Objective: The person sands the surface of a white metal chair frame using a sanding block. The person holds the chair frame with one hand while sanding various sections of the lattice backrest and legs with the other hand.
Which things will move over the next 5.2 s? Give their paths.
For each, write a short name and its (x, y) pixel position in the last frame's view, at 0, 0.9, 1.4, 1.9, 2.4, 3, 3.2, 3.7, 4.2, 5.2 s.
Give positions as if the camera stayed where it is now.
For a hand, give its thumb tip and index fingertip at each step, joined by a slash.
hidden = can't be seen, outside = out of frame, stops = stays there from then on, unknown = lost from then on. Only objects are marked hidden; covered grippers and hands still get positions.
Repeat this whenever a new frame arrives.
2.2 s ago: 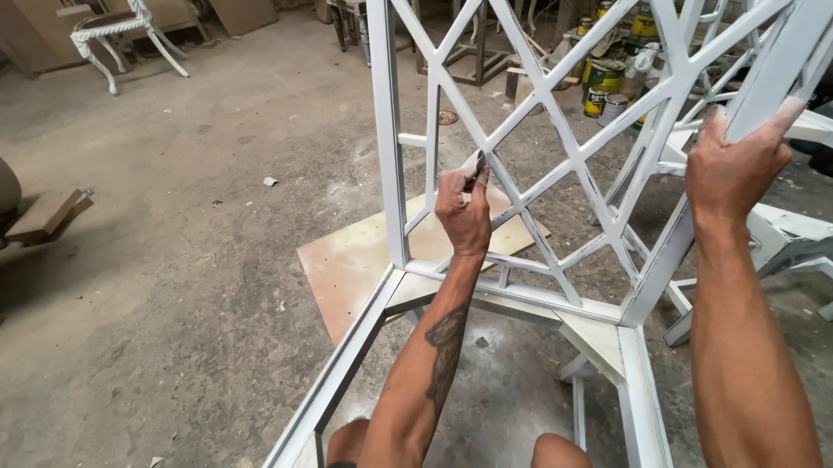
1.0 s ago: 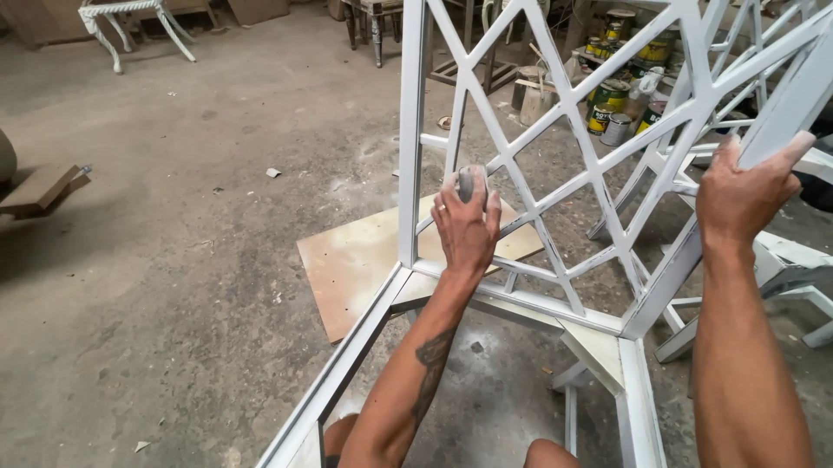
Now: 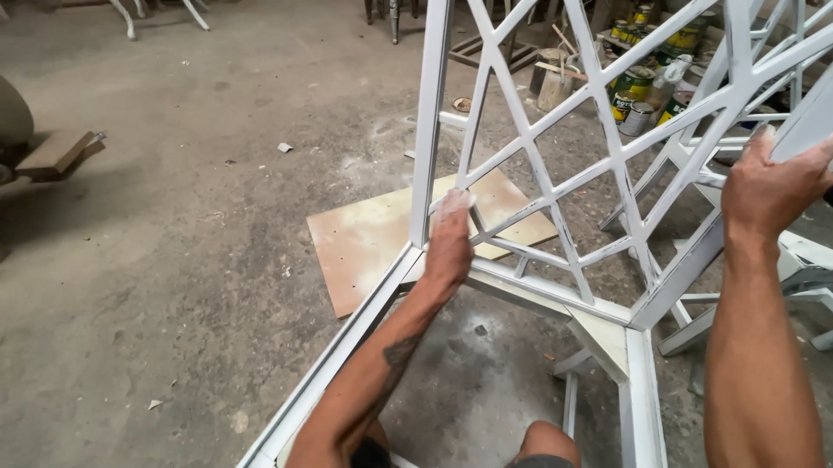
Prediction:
folded gray sandpaper: (458, 199) (427, 263) (458, 213) (488, 124) (470, 150) (475, 134) (482, 106) (479, 92) (489, 40) (457, 227)
left hand: (442, 242)/(471, 193) (428, 266)/(424, 249) (414, 246)/(412, 255) (416, 267)/(405, 260) (415, 266)/(404, 262) (413, 265)/(401, 260) (413, 266)/(402, 260) (414, 265)/(401, 259) (415, 265)/(403, 260) (467, 230)/(458, 209)
right hand: (768, 120)/outside (433, 277)/(442, 271) (443, 226)/(447, 197) (477, 137)/(480, 107) (468, 172)/(469, 159) (479, 155)/(466, 126) (495, 125)/(480, 100) (492, 112)/(481, 82) (509, 61)/(496, 33) (453, 261)/(459, 237)

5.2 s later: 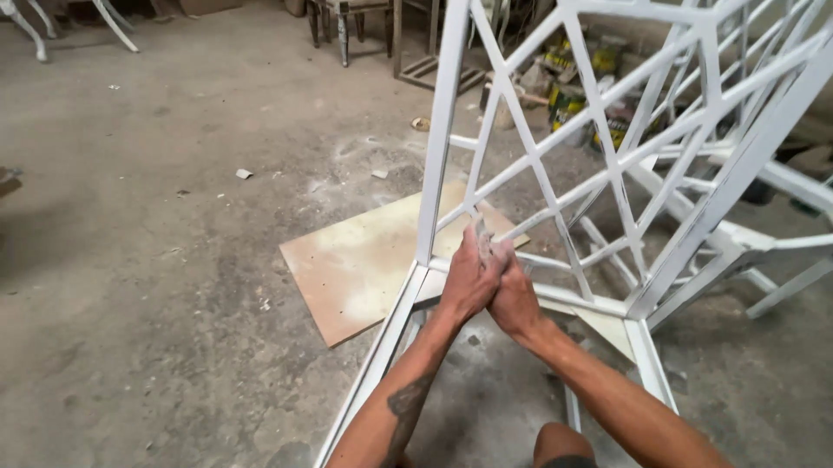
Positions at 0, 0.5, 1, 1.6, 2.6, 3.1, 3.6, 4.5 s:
folded gray sandpaper: (485, 242) (465, 183) (475, 160) (480, 161) (479, 161) (470, 166) (483, 129) (489, 125)
left hand: (507, 244)/(486, 224) (487, 181)/(463, 188) (504, 158)/(476, 170) (505, 161)/(484, 180) (504, 155)/(482, 183) (499, 164)/(475, 180) (505, 126)/(478, 148) (509, 125)/(500, 128)
right hand: (482, 274)/(482, 251) (499, 331)/(502, 333) (503, 337)/(501, 337) (512, 334)/(510, 336) (511, 340)/(516, 340) (514, 339)/(517, 339) (513, 338)/(523, 347) (509, 337)/(521, 346)

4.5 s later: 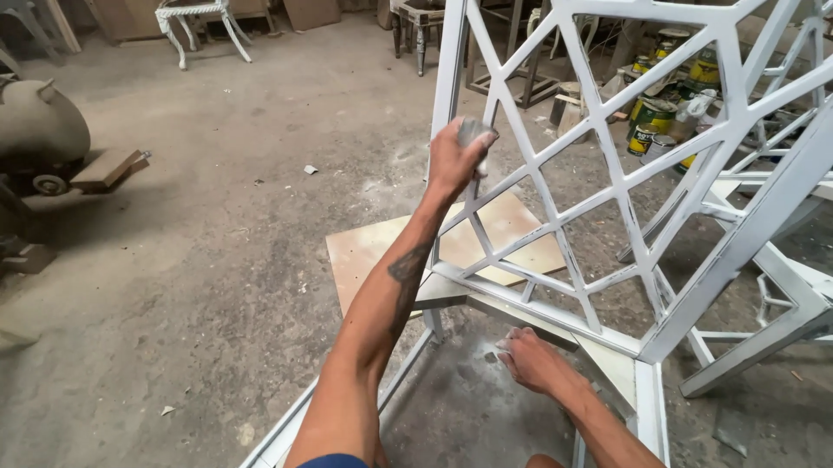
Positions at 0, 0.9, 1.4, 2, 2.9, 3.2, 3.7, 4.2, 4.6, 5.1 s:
folded gray sandpaper: (474, 133) (456, 186) (473, 265) (458, 145) (448, 168) (466, 162) (474, 141) (481, 147) (473, 141) (472, 146)
left hand: (493, 133)/(486, 136) (470, 187)/(467, 194) (477, 259)/(495, 275) (415, 282)/(408, 283) stops
right hand: (498, 355)/(511, 366) (500, 356)/(508, 361) (477, 274)/(469, 283) (451, 149)/(452, 164) (440, 175)/(439, 185) (461, 167)/(466, 168) (463, 154)/(478, 148) (465, 157)/(481, 152) (459, 153)/(477, 150) (456, 156)/(469, 152)

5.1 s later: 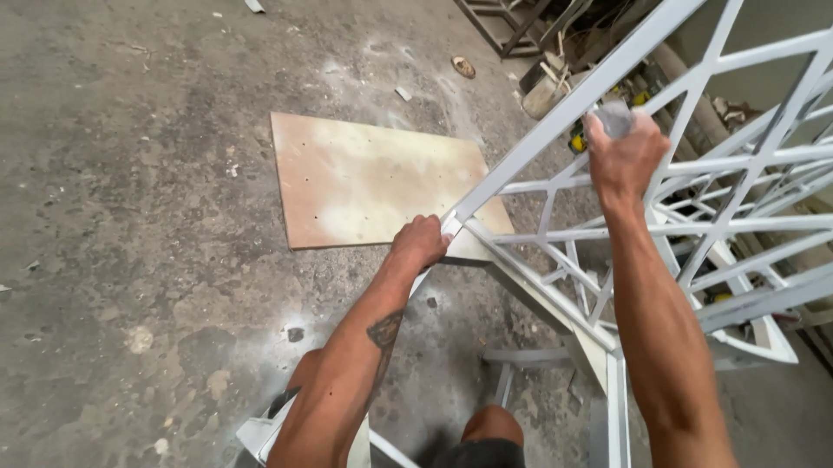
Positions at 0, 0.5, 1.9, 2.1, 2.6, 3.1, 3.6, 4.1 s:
folded gray sandpaper: (614, 120) (642, 135) (645, 143) (633, 139) (635, 124) (624, 107) (630, 129) (606, 123)
right hand: (587, 121)/(604, 122) (604, 133)/(631, 138) (617, 153)/(626, 162) (619, 141)/(612, 149) (622, 126)/(629, 131) (603, 130)/(622, 123) (592, 141)/(622, 145) (589, 106)/(591, 120)

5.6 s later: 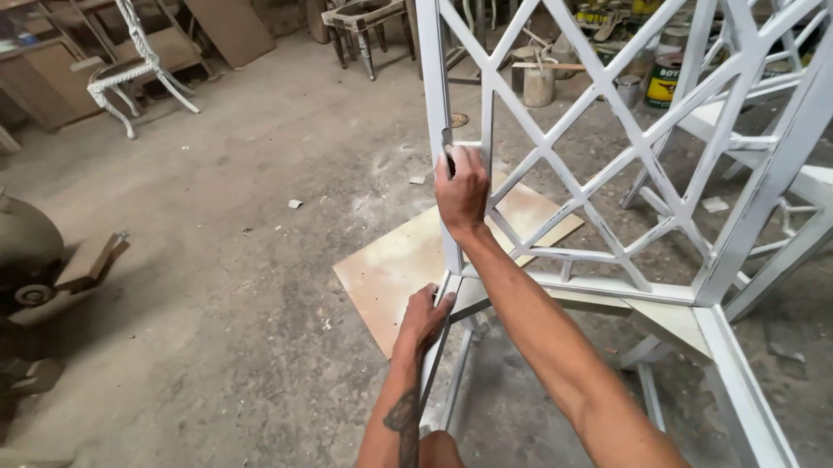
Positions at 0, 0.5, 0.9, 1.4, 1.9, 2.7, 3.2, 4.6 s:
folded gray sandpaper: (449, 156) (476, 197) (460, 218) (476, 135) (480, 131) (480, 128) (483, 131) (489, 153)
left hand: (452, 294)/(442, 300) (455, 289)/(446, 287) (465, 220)/(474, 221) (447, 141)/(452, 158) (488, 131)/(470, 158) (478, 131)/(476, 163) (483, 131)/(468, 168) (489, 154)/(466, 190)
right hand: (443, 152)/(446, 154) (470, 201)/(477, 215) (476, 285)/(467, 250) (582, 340)/(543, 320) (598, 339)/(555, 331) (578, 325)/(572, 324) (578, 319)/(577, 318) (573, 314)/(569, 313)

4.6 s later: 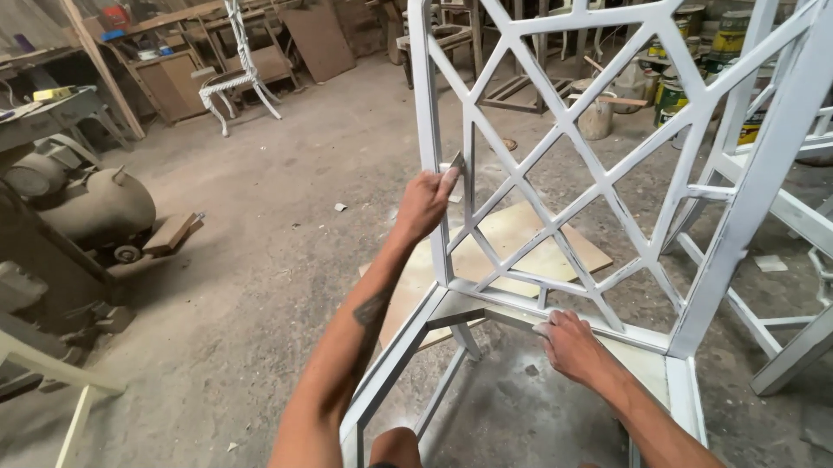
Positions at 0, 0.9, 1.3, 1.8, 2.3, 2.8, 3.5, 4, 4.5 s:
folded gray sandpaper: (456, 169) (479, 208) (452, 205) (455, 311) (491, 189) (476, 152) (476, 159) (473, 162) (469, 164)
left hand: (455, 169)/(432, 200) (480, 202)/(479, 216) (449, 202)/(460, 220) (447, 273)/(467, 309) (441, 297)/(426, 291) stops
right hand: (543, 339)/(542, 337) (545, 337)/(546, 341) (541, 336)/(541, 338) (454, 336)/(455, 296) (470, 199)/(487, 208) (452, 167)/(474, 169) (467, 174)/(491, 178) (460, 179)/(482, 180) (460, 178)/(477, 180)

